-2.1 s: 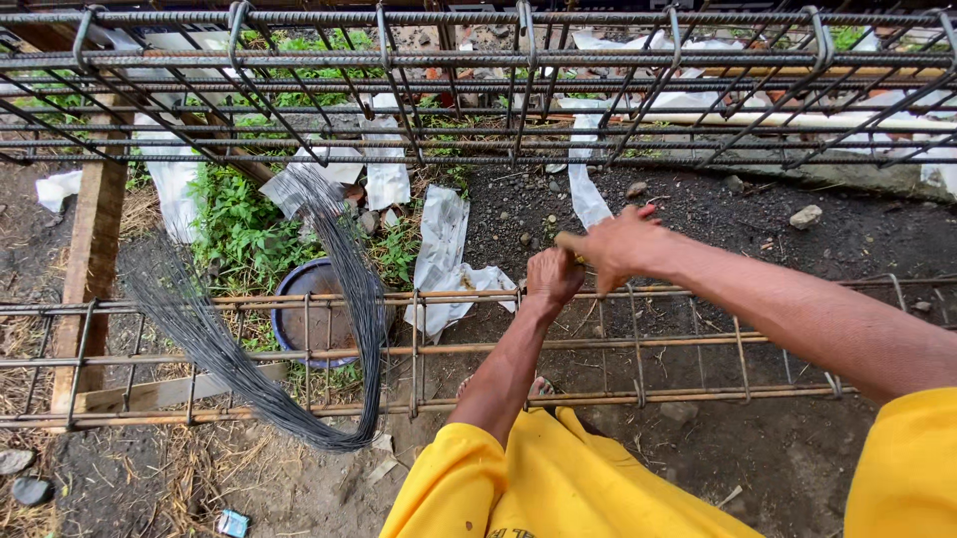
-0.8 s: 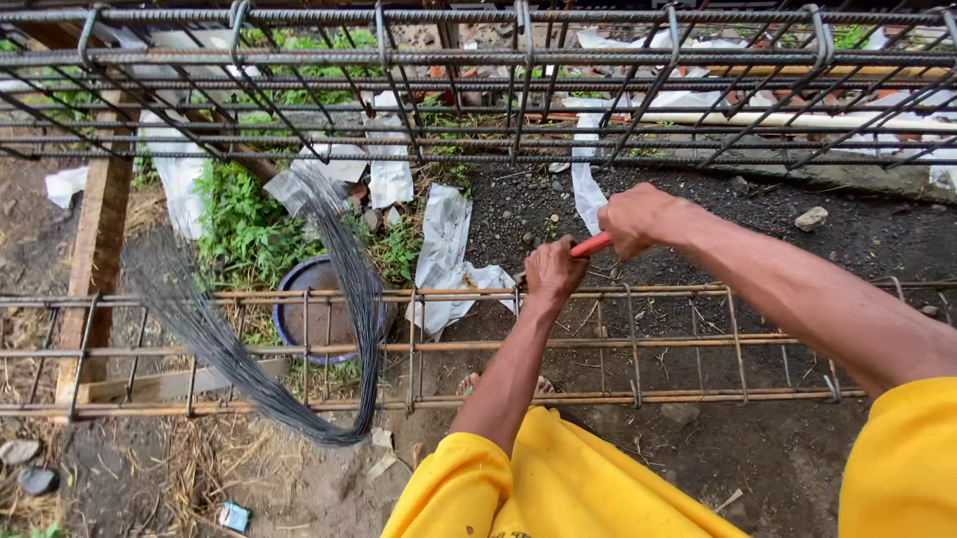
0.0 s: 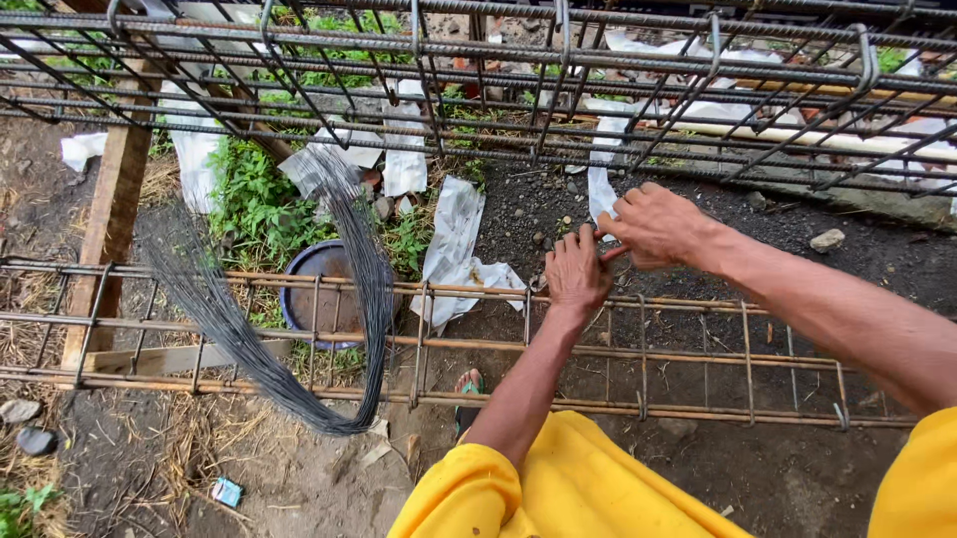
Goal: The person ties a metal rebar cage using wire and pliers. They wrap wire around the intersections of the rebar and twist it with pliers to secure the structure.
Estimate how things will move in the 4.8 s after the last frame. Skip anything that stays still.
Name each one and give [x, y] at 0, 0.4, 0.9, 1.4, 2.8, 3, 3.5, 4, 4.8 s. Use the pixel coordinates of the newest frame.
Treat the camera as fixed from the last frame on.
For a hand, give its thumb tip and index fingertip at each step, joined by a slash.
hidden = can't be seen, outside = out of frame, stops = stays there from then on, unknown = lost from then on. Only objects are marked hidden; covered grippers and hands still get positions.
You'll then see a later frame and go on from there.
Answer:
red-handled steel pliers: [598, 250] [596, 250] [608, 260] [610, 265] [610, 275] [611, 276] [609, 271] [609, 274] [620, 268]
left hand: [603, 264]/[591, 240] [608, 259]/[592, 256] [629, 279]/[608, 260] [614, 278]/[606, 263] [608, 287]/[610, 271] [609, 285]/[611, 270] [606, 283]/[609, 246] [626, 276]/[602, 258] [625, 283]/[620, 264]
right hand: [635, 243]/[613, 226] [612, 250]/[626, 237] [642, 268]/[625, 239] [642, 277]/[642, 260] [648, 286]/[637, 272] [645, 279]/[639, 266] [631, 299]/[661, 295] [641, 275]/[626, 249] [647, 278]/[653, 267]

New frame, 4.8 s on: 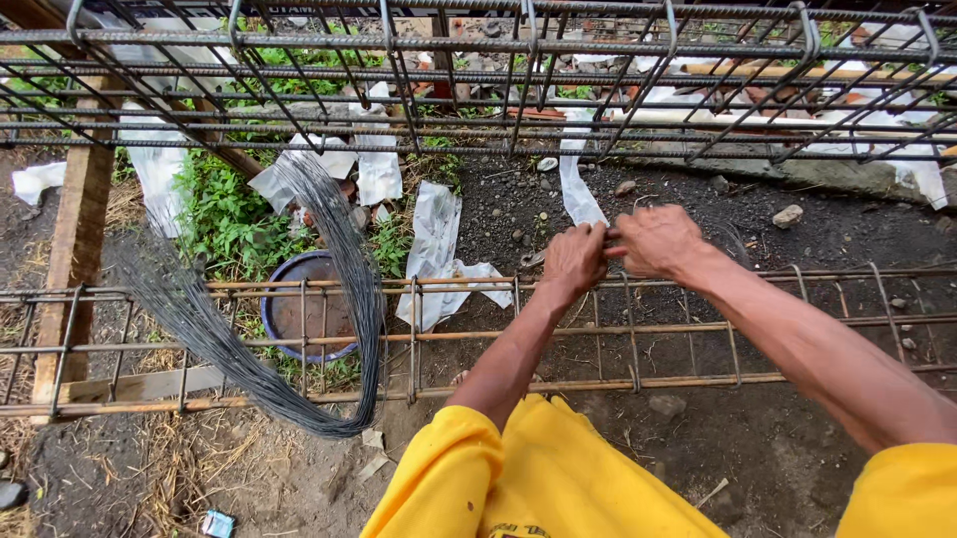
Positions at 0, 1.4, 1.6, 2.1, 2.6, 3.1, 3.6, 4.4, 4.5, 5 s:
red-handled steel pliers: [601, 245] [570, 321] [617, 318] [891, 484] outside [876, 401] [941, 344] [773, 452] [770, 460] [769, 489]
thin strand of tie wire: hidden hidden hidden hidden hidden hidden hidden [726, 398] [725, 395] [665, 413]
left hand: [607, 259]/[601, 242] [515, 294]/[539, 306] [500, 275]/[530, 295] [561, 215]/[598, 238] [604, 168]/[633, 190] [788, 277]/[807, 300] [932, 254]/[944, 246] [697, 314]/[725, 305] [684, 314]/[710, 308] [562, 310]/[595, 311]
right hand: [628, 252]/[633, 241] [578, 377]/[578, 357] [594, 351]/[587, 349] [783, 446]/[739, 401] outside [888, 414]/[796, 386] [878, 337]/[878, 367] [756, 444]/[755, 433] [758, 450]/[754, 446] [762, 482]/[766, 475]

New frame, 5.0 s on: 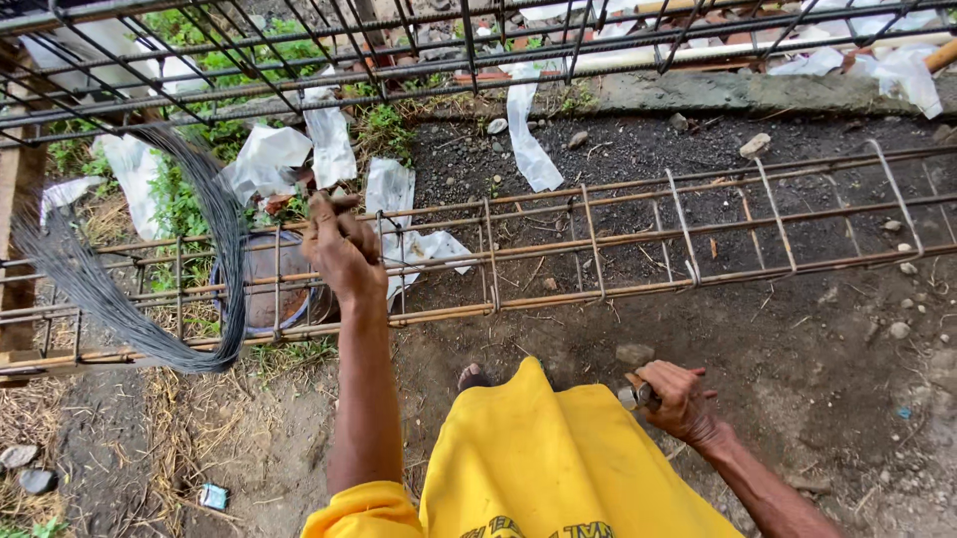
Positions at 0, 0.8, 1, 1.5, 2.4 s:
red-handled steel pliers: [640, 395] [585, 349] [521, 346] [579, 371] [534, 329]
left hand: [311, 202]/[352, 202] [471, 288]/[499, 297] [475, 289]/[501, 289] [502, 286]/[479, 298] [487, 294]/[486, 305]
right hand: [633, 389]/[638, 382] [580, 354]/[570, 332] [522, 355]/[516, 343] [555, 363]/[558, 360] [512, 317]/[512, 324]

